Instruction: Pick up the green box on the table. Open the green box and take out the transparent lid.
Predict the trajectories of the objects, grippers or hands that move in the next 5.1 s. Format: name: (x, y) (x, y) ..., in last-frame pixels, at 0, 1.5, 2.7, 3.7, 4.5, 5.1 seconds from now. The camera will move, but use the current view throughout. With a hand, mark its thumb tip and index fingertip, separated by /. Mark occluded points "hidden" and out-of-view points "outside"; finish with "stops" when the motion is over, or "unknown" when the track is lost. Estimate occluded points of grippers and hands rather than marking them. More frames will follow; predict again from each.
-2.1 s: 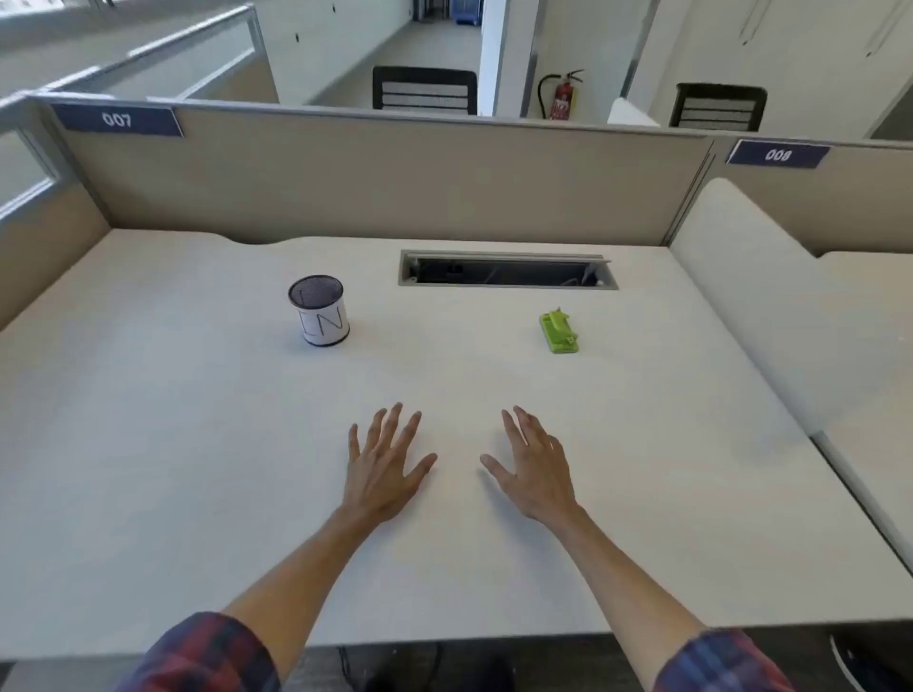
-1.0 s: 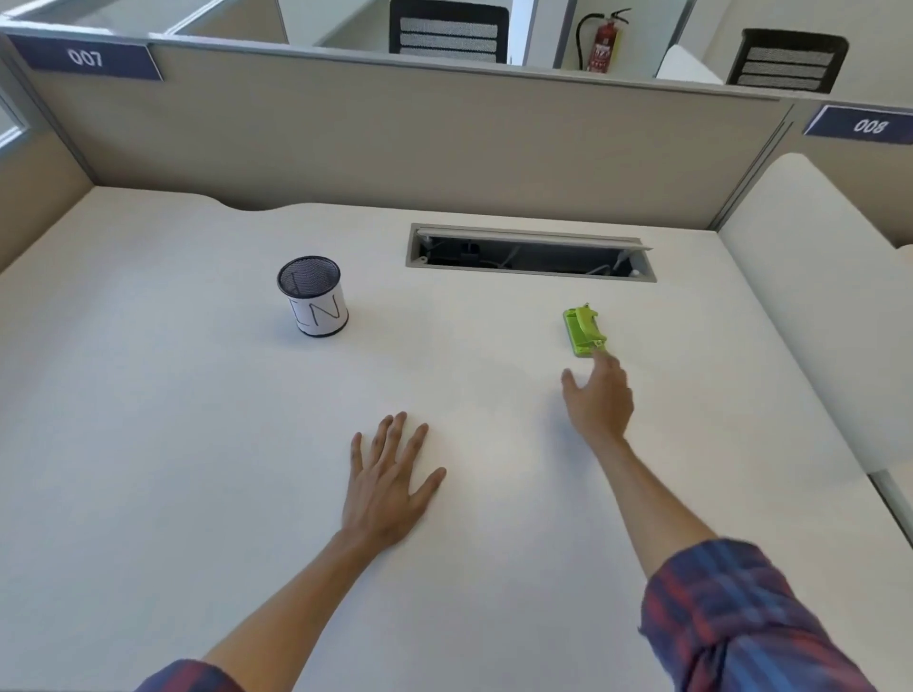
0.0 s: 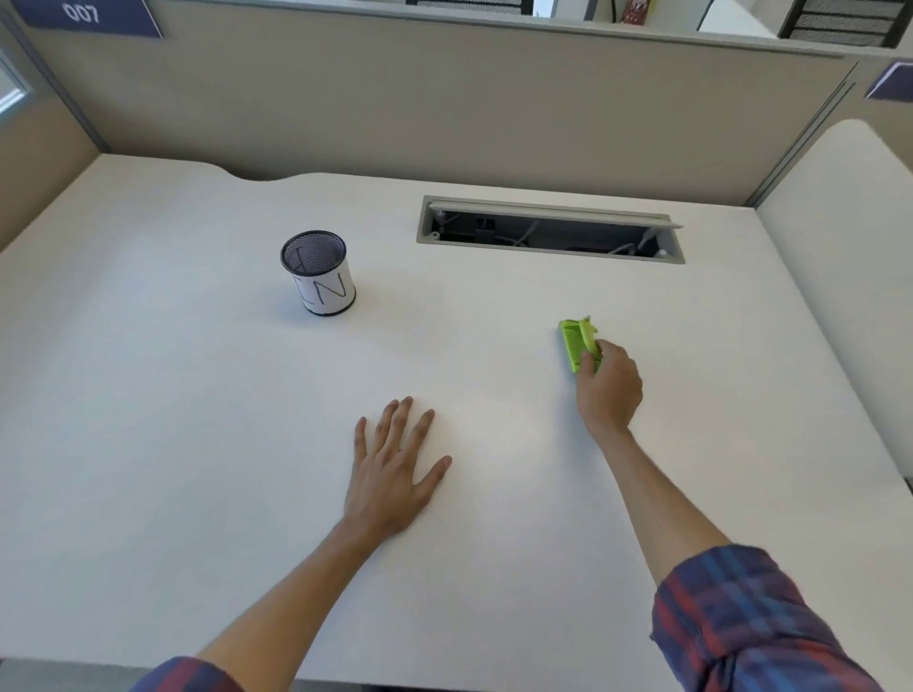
green box-shaped hole punch: (579, 344) (467, 472) (447, 469) (396, 438) (408, 414) (410, 409)
transparent plastic lid: hidden (469, 479) hidden (409, 434) (414, 405) (410, 404)
left hand: (444, 455)/(429, 409) (474, 457)/(465, 413) (483, 479)/(466, 452) (389, 393)/(432, 401) (396, 377)/(445, 395) (386, 361)/(441, 383)
right hand: (593, 356)/(599, 347) (460, 455)/(468, 445) (475, 447)/(477, 489) (383, 391)/(412, 396) (411, 444)/(421, 452) (405, 457)/(420, 476)

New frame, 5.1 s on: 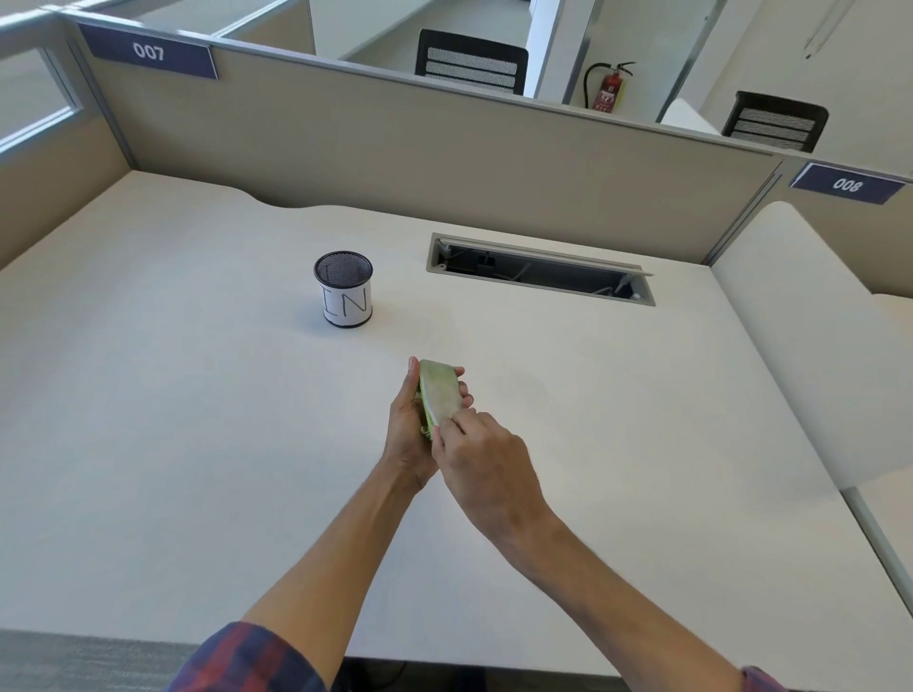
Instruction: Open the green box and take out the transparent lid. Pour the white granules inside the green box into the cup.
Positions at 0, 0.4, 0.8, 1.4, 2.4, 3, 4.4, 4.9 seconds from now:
green box-shaped hole punch: (438, 399) (431, 408) (437, 408) (439, 408) (383, 372) (393, 338) (411, 278) (417, 265)
transparent plastic lid: (441, 394) (450, 388) (477, 389) (477, 385) (492, 393) stops
mesh cup with white label: (345, 290) (345, 290) (345, 290) (345, 290) (345, 290) (345, 290) (345, 286) (366, 293)
left hand: (422, 355)/(466, 379) (412, 364)/(463, 380) (415, 364)/(458, 377) (420, 365)/(460, 382) (361, 334)/(404, 350) (376, 303)/(413, 319) (369, 307)/(307, 285) (389, 317)/(357, 297)
right hand: (440, 434)/(455, 449) (467, 408)/(474, 418) (503, 404)/(504, 424) (503, 416)/(500, 423) (521, 414)/(527, 437) (413, 332)/(393, 343) (426, 266)/(402, 273) (428, 252)/(409, 260)

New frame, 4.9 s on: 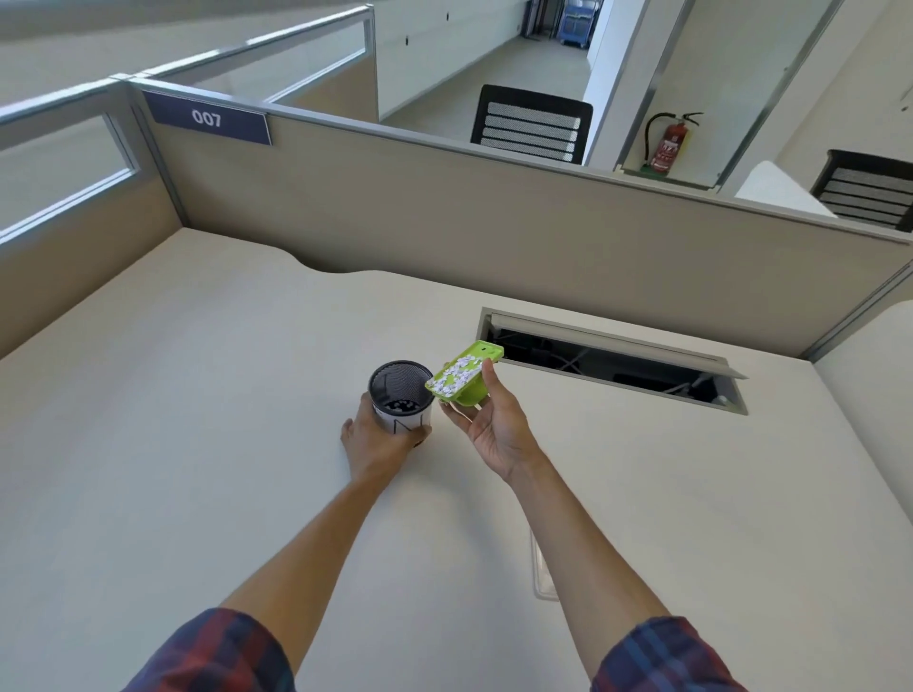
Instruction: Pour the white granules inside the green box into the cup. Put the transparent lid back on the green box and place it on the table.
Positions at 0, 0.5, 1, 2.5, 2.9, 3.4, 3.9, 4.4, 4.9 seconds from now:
green box-shaped hole punch: (465, 374) (435, 368) (394, 380) (462, 399) (474, 460) (460, 486) (465, 495) (491, 528) (501, 532)
transparent plastic lid: (542, 571) (542, 571) (542, 571) (542, 571) (542, 571) (552, 570) (560, 570) (551, 547) (516, 553)
mesh cup with white label: (402, 397) (409, 412) stops
left hand: (427, 429)/(392, 397) (431, 446)/(401, 408) (430, 445)/(401, 413) (407, 464)/(363, 419) (432, 422)/(482, 438) (436, 453)/(474, 455) (447, 463)/(477, 470) (482, 497)/(502, 502) (485, 495)/(524, 517)
right hand: (480, 362)/(456, 365) (414, 365)/(422, 350) (388, 393)/(392, 341) (472, 382)/(457, 382) (488, 439)/(448, 445) (528, 478)/(516, 507) (565, 544)/(589, 554) (549, 523)/(559, 524) (504, 544)/(496, 533)

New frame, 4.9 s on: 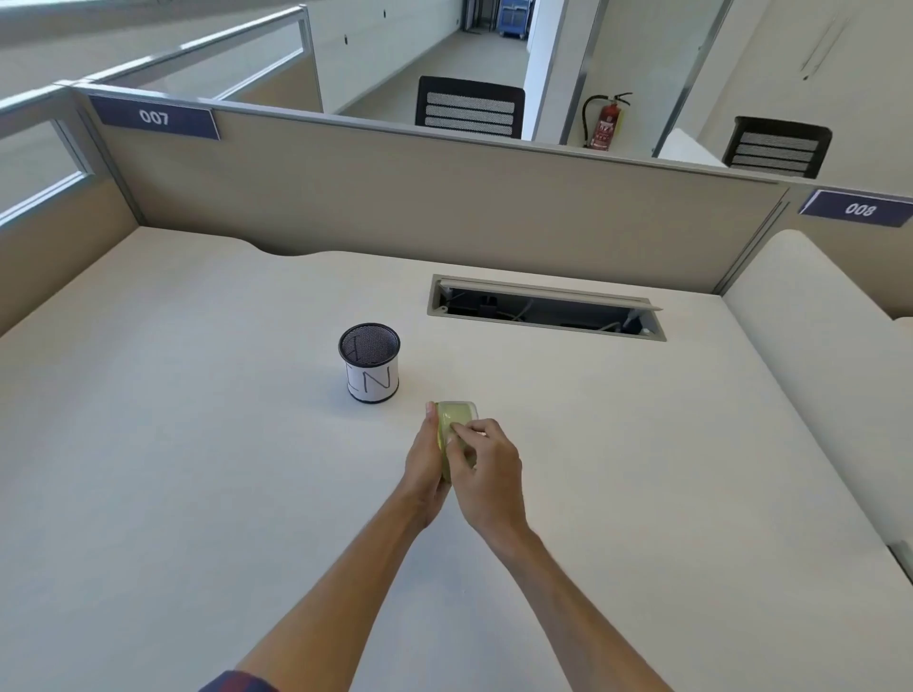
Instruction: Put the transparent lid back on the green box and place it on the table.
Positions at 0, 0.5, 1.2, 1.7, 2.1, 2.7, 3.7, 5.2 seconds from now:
green box-shaped hole punch: (454, 435) (459, 435) (467, 454) (473, 449) (468, 431) (477, 430) (481, 455) (647, 411)
transparent plastic lid: (458, 431) (460, 434) (468, 457) (475, 452) (470, 434) (481, 436) (485, 463) hidden
left hand: (437, 405)/(472, 423) (437, 408)/(478, 427) (458, 414)/(481, 422) (456, 405)/(483, 418) (450, 391)/(475, 410) (457, 388)/(483, 393) (471, 399)/(498, 417) (470, 462)/(452, 427)
right hand: (452, 435)/(447, 431) (449, 437)/(463, 422) (483, 405)/(473, 423) (491, 415)/(497, 423) (487, 445)/(491, 489) (462, 463)/(459, 480) (501, 400)/(495, 409) (634, 431)/(658, 433)

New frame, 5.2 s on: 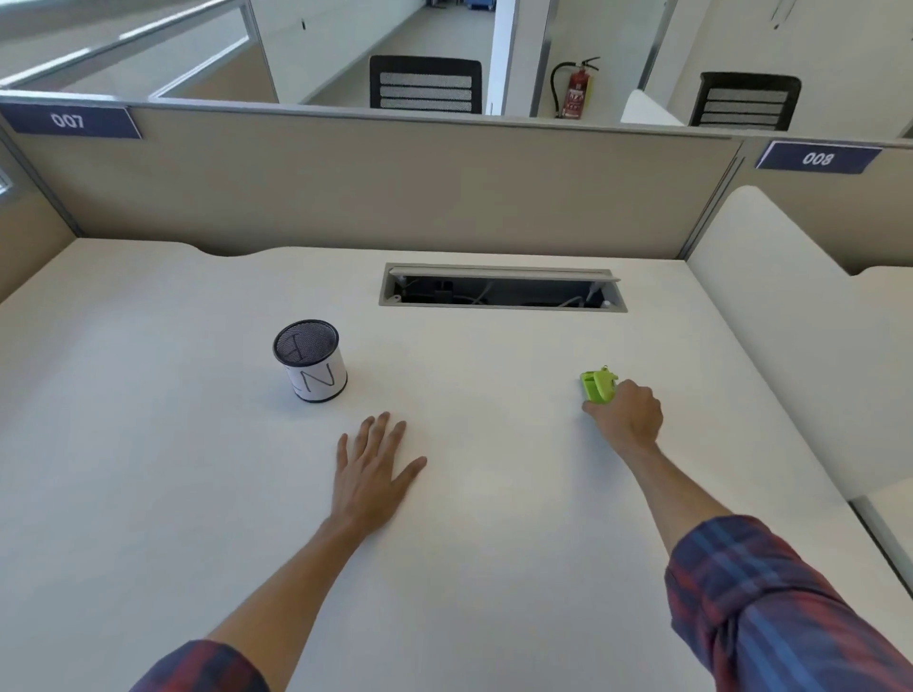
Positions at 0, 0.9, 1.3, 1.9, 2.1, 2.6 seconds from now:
green box-shaped hole punch: (599, 387) (597, 357) (585, 375) (584, 363) stops
right hand: (587, 408)/(613, 408) (559, 373)/(608, 362) (549, 409)/(583, 385) (568, 382)/(595, 369) (573, 384)/(598, 365) (469, 451)/(498, 409)

